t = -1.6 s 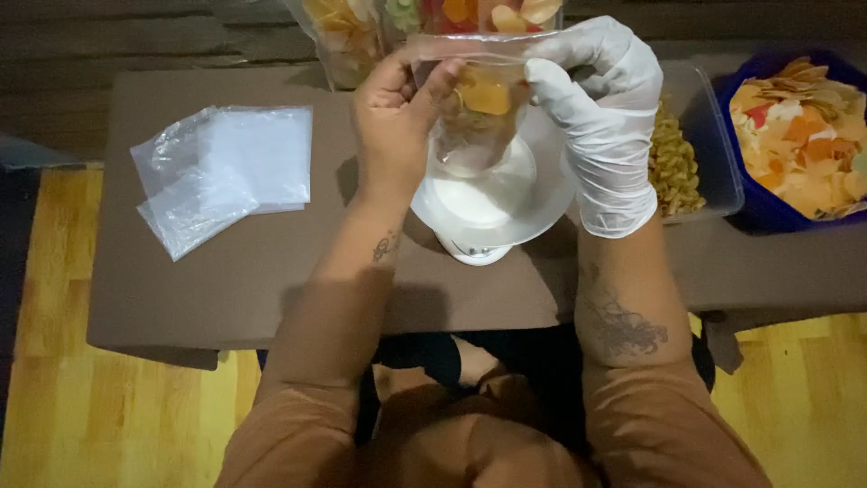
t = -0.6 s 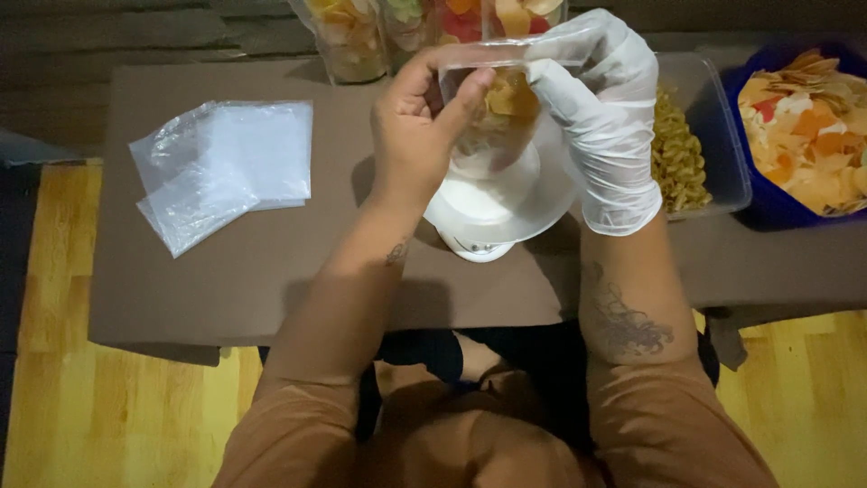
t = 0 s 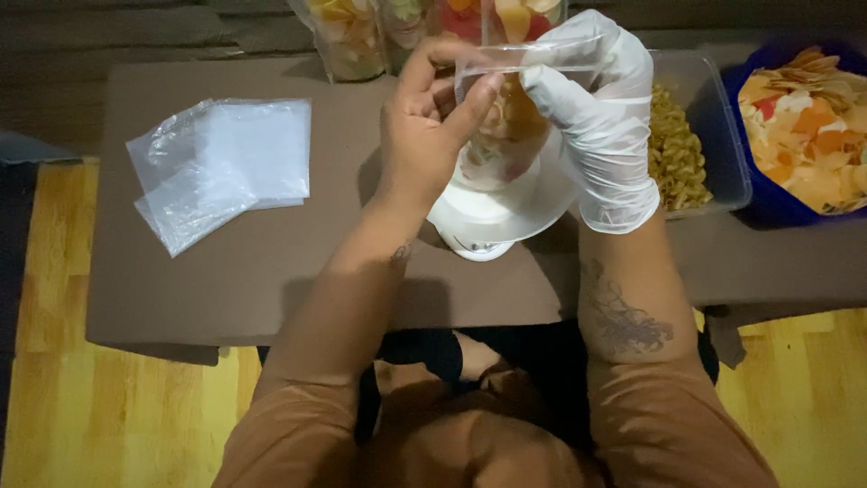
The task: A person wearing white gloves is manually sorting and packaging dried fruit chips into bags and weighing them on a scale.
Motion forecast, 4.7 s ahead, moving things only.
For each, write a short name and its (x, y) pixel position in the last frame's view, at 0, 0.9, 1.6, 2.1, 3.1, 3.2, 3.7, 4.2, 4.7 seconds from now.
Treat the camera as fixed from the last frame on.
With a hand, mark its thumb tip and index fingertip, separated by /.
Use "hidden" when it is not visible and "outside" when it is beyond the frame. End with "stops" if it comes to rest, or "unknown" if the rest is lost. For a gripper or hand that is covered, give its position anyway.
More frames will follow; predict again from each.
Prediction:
clear zip pouch filled with chips: (504, 117) (503, 107) (490, 111) (484, 108) (510, 108) (512, 108) (511, 105) (527, 90) (461, 57)
left hand: (496, 82)/(483, 70) (481, 73)/(482, 70) (489, 73)/(489, 67) (471, 61)/(473, 53) (501, 86)/(506, 66) (495, 77)/(503, 63) (461, 55)/(498, 47) (537, 146)/(519, 102) (452, 52)/(453, 44)
right hand: (522, 63)/(538, 58) (516, 74)/(533, 62) (516, 75)/(519, 58) (510, 77)/(504, 43) (530, 62)/(523, 61) (533, 53)/(532, 51) (577, 19)/(543, 36) (595, 17)/(582, 17) (488, 135)/(469, 27)

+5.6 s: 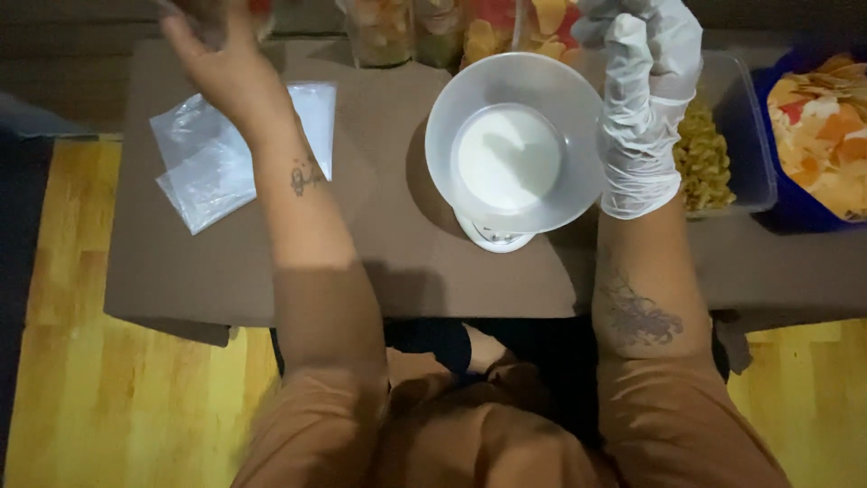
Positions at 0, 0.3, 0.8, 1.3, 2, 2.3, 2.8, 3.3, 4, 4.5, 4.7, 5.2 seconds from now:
clear zip pouch filled with chips: (224, 16) (286, 27) (317, 33) (320, 33) (302, 22) stops
left hand: outside (280, 5)/outside (300, 31)/(305, 7) (294, 26)/outside (228, 19)/outside (222, 21)/outside (247, 27)/outside (222, 3)/outside (401, 241)/(408, 235) (455, 289)/(449, 249) (450, 291)/(449, 252) (587, 399)/(595, 395)
right hand: (630, 17)/(590, 14) (618, 12)/(577, 31) (592, 17)/(579, 34) (594, 15)/(586, 31) (712, 5)/outside outside (644, 189)/(654, 154) (631, 173)/(645, 143) (613, 180)/(619, 144) (777, 215)/(809, 186) (759, 242)/(794, 220) (847, 214)/(854, 195)

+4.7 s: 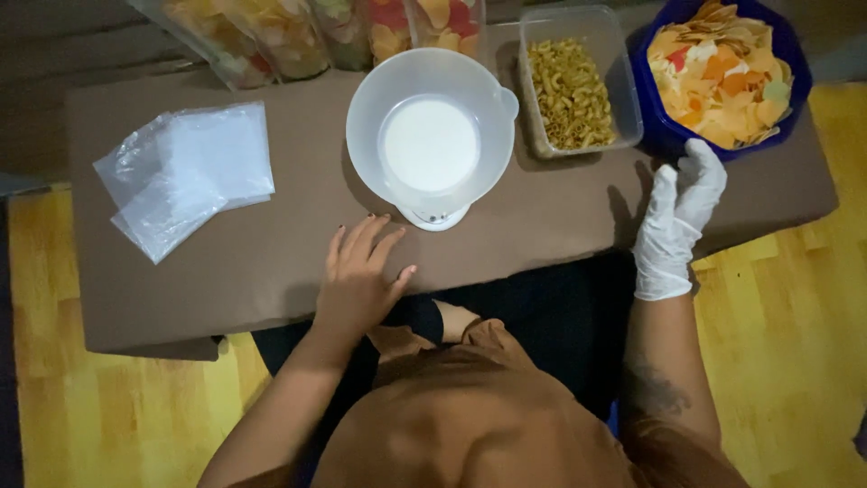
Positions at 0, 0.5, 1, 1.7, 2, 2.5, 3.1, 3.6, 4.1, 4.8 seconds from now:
empty clear plastic bag: (163, 205) (163, 205) (163, 205) (163, 205) (163, 205) (163, 205) (163, 205) (163, 205) (164, 170) (318, 177)
left hand: (410, 268)/(401, 231) (552, 343)/(560, 338) (556, 328)/(552, 335) (304, 57)/(328, 41) (354, 71)/(384, 73) (343, 64)/(395, 71) (354, 75)/(399, 83) (161, 76)/(137, 60) (169, 192)/(161, 183) (304, 134)/(317, 107)
right hand: (670, 170)/(697, 145) (748, 132)/(754, 113) (680, 109)/(715, 68) (696, 117)/(708, 106) (730, 83)/(731, 77) (724, 82)/(726, 79) (707, 98)/(713, 91) (693, 93)/(699, 93) (694, 89)/(699, 84) (704, 90)/(704, 87)

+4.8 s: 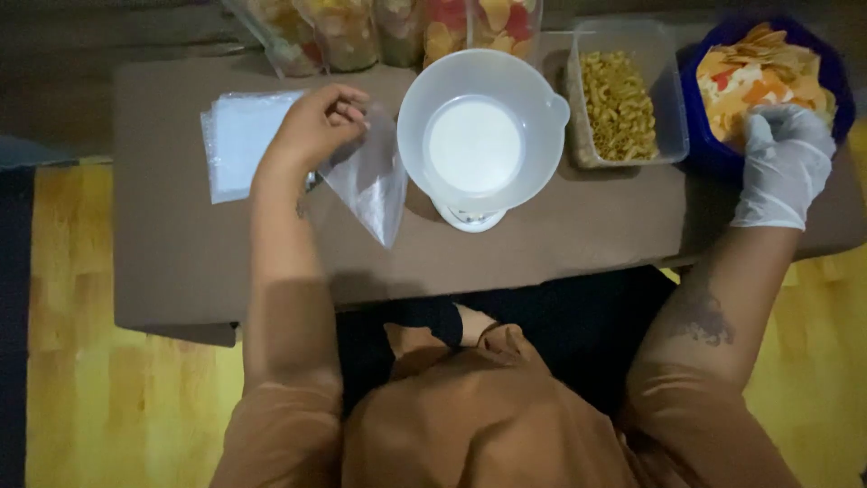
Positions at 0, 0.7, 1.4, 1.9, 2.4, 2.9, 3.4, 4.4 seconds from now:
empty clear plastic bag: (363, 174) (372, 167) (362, 155) (360, 120) (363, 130) (366, 133) (365, 146) (366, 141)
small pale chip with red and green marks: hidden (511, 119) (475, 130) stops
small chip with orange marks: hidden hidden hidden hidden hidden hidden (490, 133) (478, 162)
left hand: (353, 129)/(368, 103) (355, 121)/(373, 119) (344, 115)/(367, 102) (333, 127)/(341, 120) (336, 86)/(338, 89) (354, 93)/(356, 86) (355, 109)/(362, 100) (357, 93)/(359, 95)
right hand: (756, 117)/(756, 114) (523, 126)/(512, 118) (761, 73)/(758, 61) (785, 124)/(792, 110) (728, 134)/(740, 124) (785, 81)/(799, 77) (533, 112)/(504, 107) (750, 122)/(759, 103)

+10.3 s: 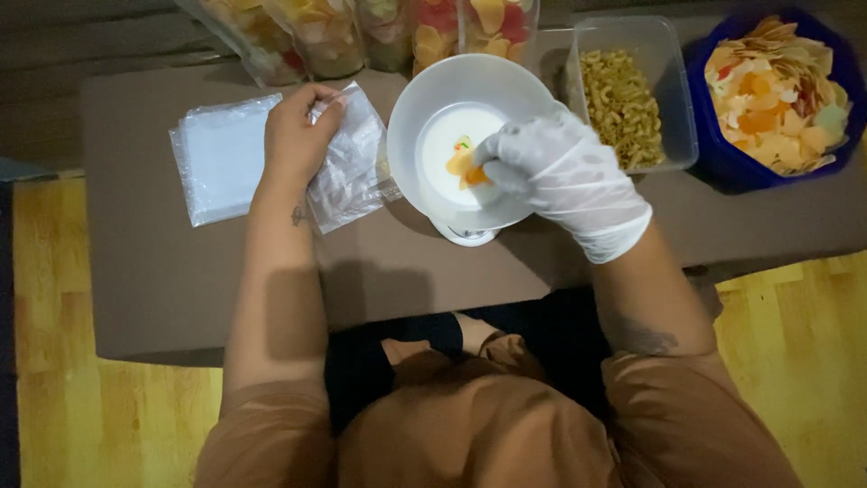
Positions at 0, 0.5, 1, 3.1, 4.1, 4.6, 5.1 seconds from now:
pinch of green and tan chips: hidden hidden hidden hidden hidden (726, 72) (469, 164)
right hand: (495, 164)/(483, 159) (712, 69)/(714, 27) (748, 142)/(774, 118) (813, 122)/(857, 67) (742, 100)/(748, 84) (752, 69)/(761, 34) (499, 153)/(474, 131)

